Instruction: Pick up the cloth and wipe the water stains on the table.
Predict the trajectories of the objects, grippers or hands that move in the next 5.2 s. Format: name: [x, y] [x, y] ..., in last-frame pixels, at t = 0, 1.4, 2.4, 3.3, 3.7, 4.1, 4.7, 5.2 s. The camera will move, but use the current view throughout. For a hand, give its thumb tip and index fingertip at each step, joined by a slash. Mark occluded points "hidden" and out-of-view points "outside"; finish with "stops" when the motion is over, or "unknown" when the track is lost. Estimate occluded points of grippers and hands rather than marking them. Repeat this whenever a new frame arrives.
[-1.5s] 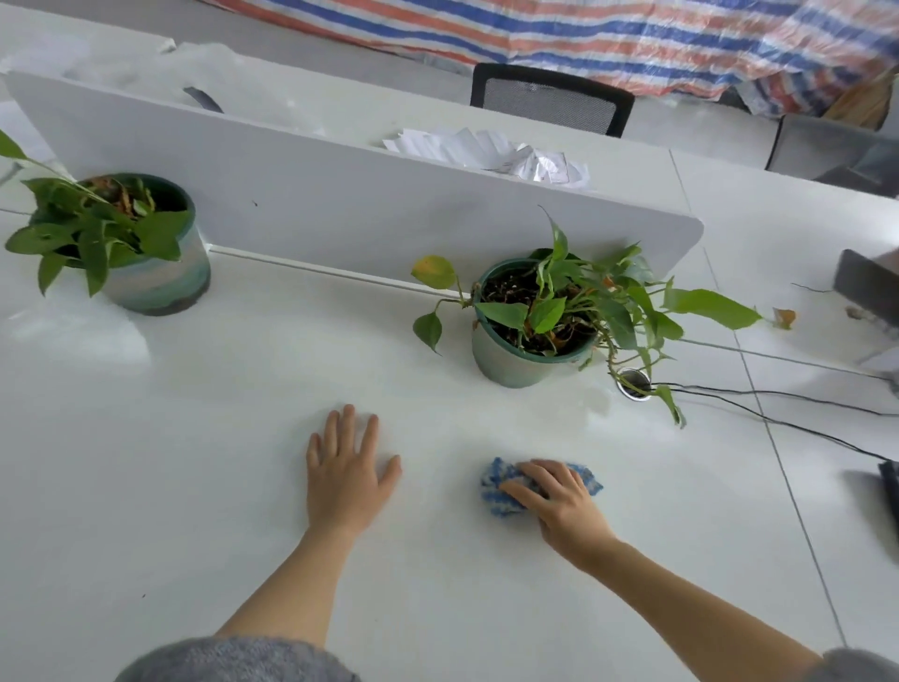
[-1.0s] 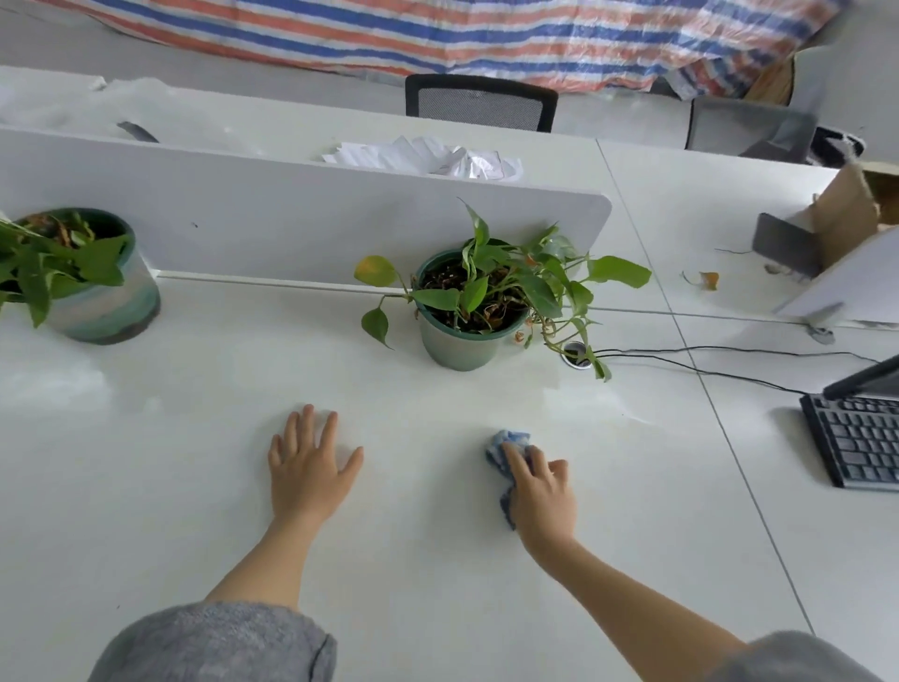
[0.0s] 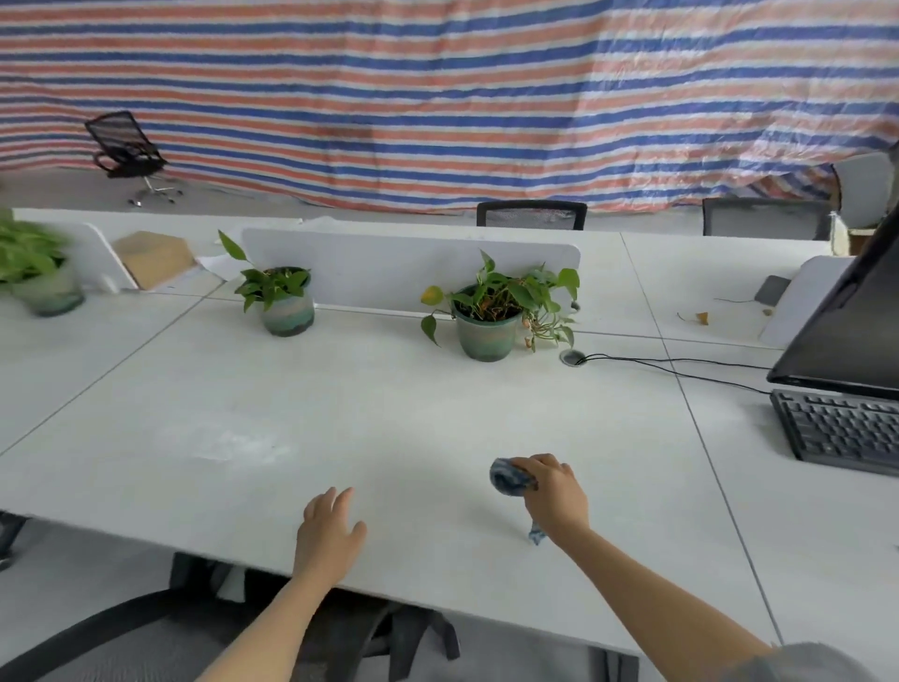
blue striped cloth: [514, 484] [170, 449] [215, 429] [274, 355] [334, 358] [242, 367] [219, 349] [349, 345]
left hand: [358, 513]/[346, 479] outside/[16, 476] [159, 396]/[174, 384] [194, 353]/[207, 344] [200, 349]/[208, 357] [195, 361]/[205, 361] stops
right hand: [542, 481]/[509, 456] [178, 428]/[190, 411] [226, 411]/[226, 410] [277, 351]/[292, 340] [319, 340]/[341, 330] [234, 386]/[219, 366] [224, 360]/[217, 337] [349, 346]/[358, 333]

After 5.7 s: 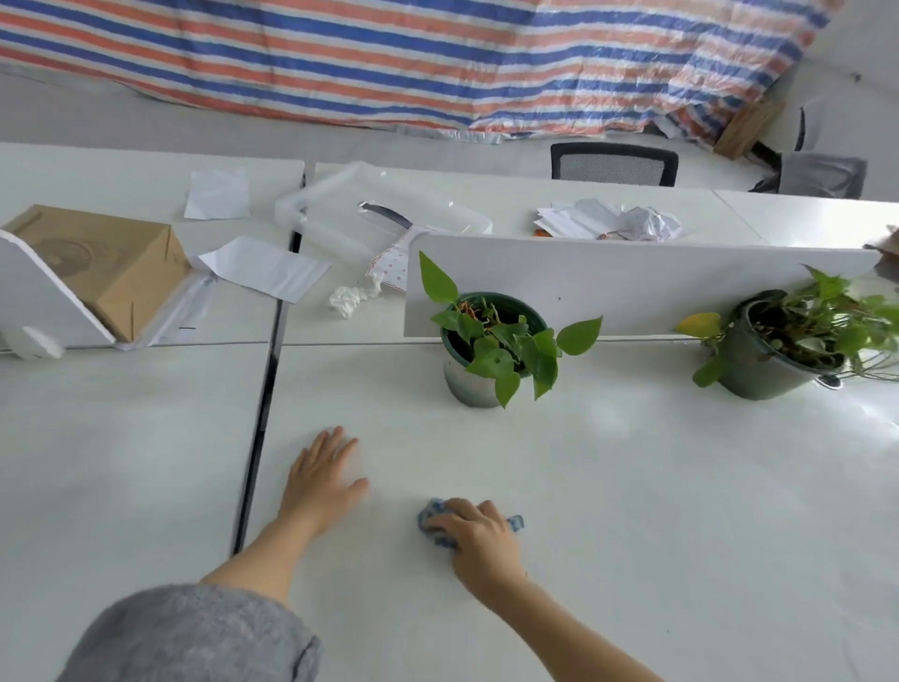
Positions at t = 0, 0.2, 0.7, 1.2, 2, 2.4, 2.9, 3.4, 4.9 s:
blue striped cloth: [444, 522] [435, 575] [283, 633] [102, 629] outside outside outside outside outside
left hand: [369, 470]/[353, 430] [313, 521]/[309, 475] [42, 679]/[51, 622] outside outside outside outside outside unknown
right hand: [459, 546]/[425, 535] [451, 549]/[416, 525] [302, 606]/[278, 570] [118, 605]/[140, 546] outside/[6, 418] outside outside outside outside

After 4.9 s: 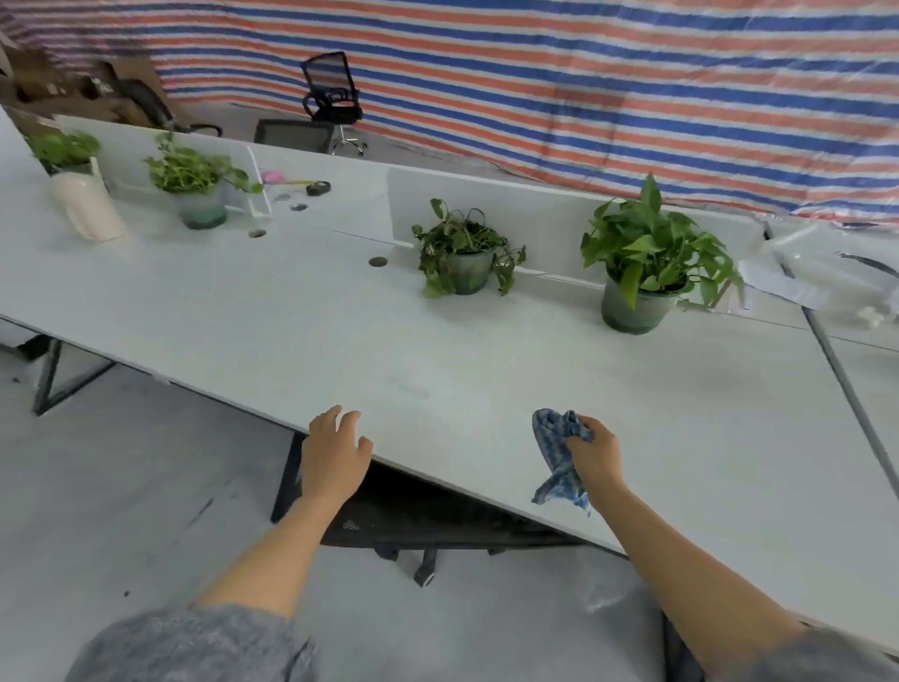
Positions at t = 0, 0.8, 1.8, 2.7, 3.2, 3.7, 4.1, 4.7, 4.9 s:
blue striped cloth: [559, 453] [444, 358] [478, 310] [477, 321] [395, 279] [382, 324] [449, 342] [364, 354] [354, 336]
left hand: [359, 434]/[352, 411] [282, 358]/[284, 343] [367, 300]/[363, 306] [370, 299]/[372, 293] [369, 296]/[373, 294] [367, 297]/[373, 293] [371, 306]/[374, 293] [338, 295]/[344, 287] [288, 309]/[296, 294]
right hand: [577, 441]/[569, 418] [455, 344]/[459, 339] [482, 302]/[493, 301] [476, 326]/[487, 313] [401, 282]/[401, 275] [384, 325]/[381, 327] [452, 346]/[465, 336] [370, 350]/[376, 348] [357, 333]/[369, 329]

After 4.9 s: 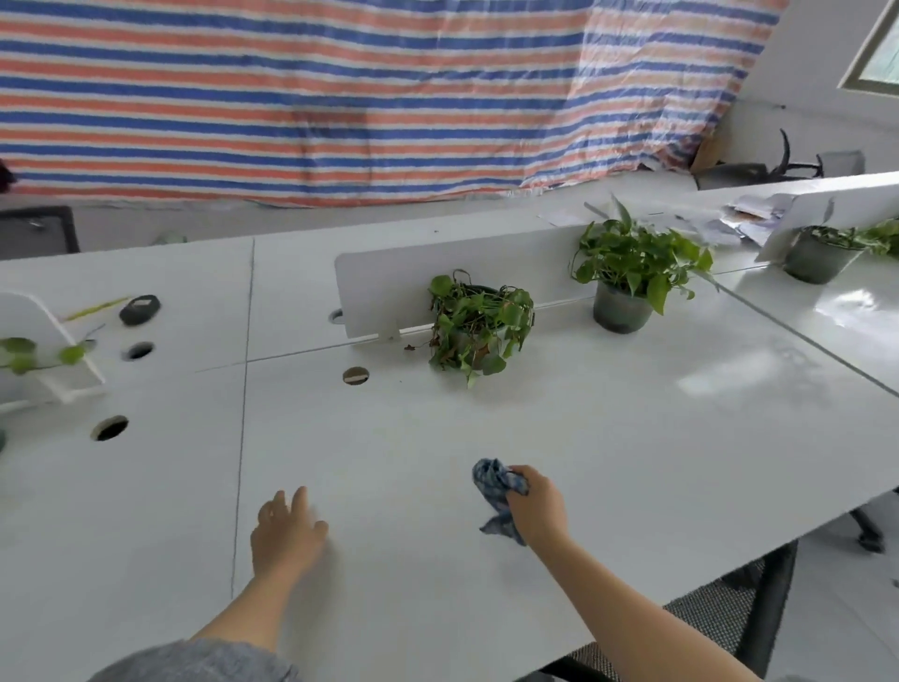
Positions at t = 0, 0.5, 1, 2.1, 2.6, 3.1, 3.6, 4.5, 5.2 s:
blue striped cloth: [497, 494] [359, 626] [72, 600] outside outside [49, 443] outside outside outside
left hand: [317, 517]/[298, 485] outside outside outside outside outside outside outside outside
right hand: [509, 488]/[502, 472] [375, 617]/[363, 591] [91, 584]/[80, 575] outside outside [48, 436]/[73, 421] outside outside outside

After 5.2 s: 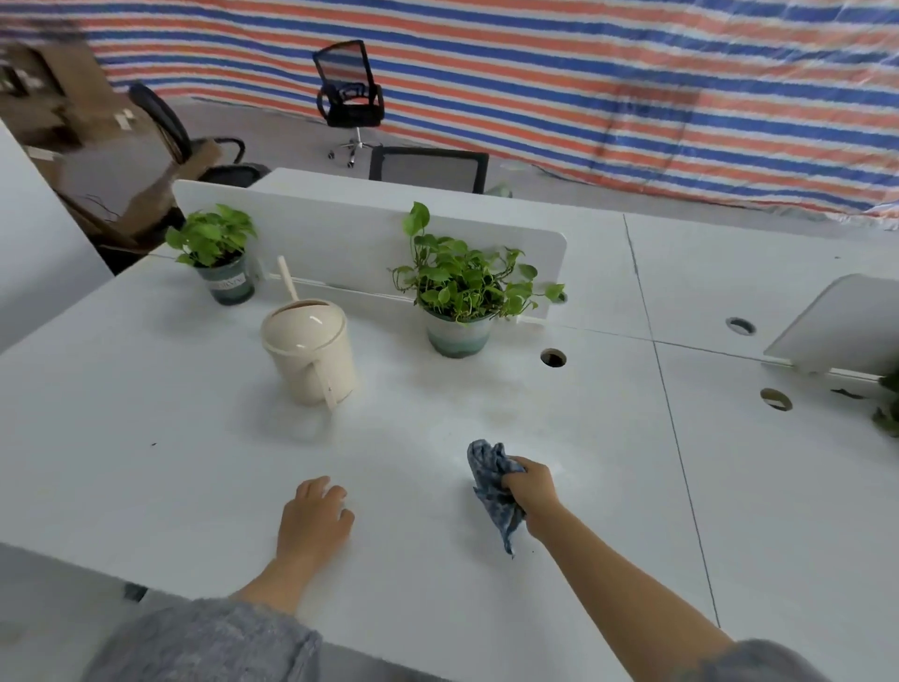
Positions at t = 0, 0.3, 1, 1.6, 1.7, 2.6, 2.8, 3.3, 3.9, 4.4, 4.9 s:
blue striped cloth: [494, 487] [464, 506] [207, 411] [269, 300] [278, 291] [182, 300] [179, 321] [172, 397] [129, 346] [59, 345] [32, 339]
left hand: [343, 506]/[344, 489] [288, 522]/[289, 504] [110, 399]/[116, 382] [155, 361]/[158, 345] [153, 361]/[158, 349] [150, 365]/[157, 359] [151, 366]/[157, 360] [144, 344]/[153, 339] [109, 354]/[119, 341] [34, 287]/[22, 284] [23, 294]/[35, 294]
right hand: [509, 488]/[488, 466] [480, 503]/[470, 497] [224, 407]/[208, 402] [278, 298]/[282, 289] [286, 293]/[290, 281] [195, 303]/[194, 288] [187, 325]/[185, 316] [190, 390]/[178, 391] [152, 324]/[150, 326] [121, 363]/[120, 350] [125, 324]/[120, 325]

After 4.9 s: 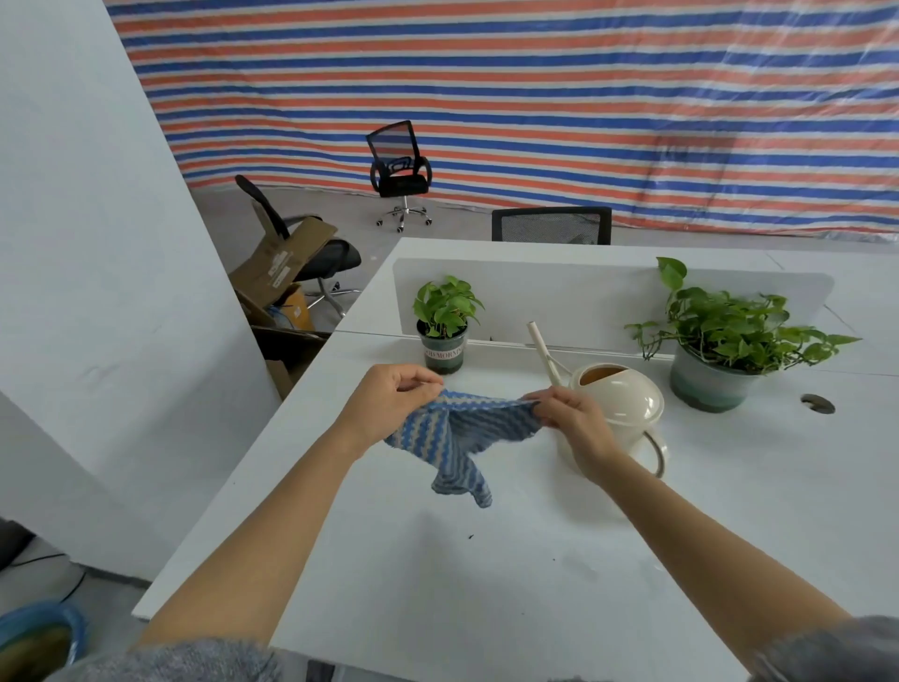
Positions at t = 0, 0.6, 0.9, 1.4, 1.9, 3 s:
blue striped cloth: [461, 433] [454, 465] [456, 413] [462, 565] [466, 542] [415, 543]
left hand: [440, 386]/[447, 384] [384, 428]/[393, 426] [384, 375]/[394, 367] [352, 581]/[377, 585] [403, 506]/[386, 484] [377, 525]/[362, 498]
right hand: [531, 409]/[525, 410] [541, 378]/[557, 390] [558, 363]/[556, 370] [543, 569]/[552, 569] [547, 541]/[563, 540] [394, 519]/[417, 496]

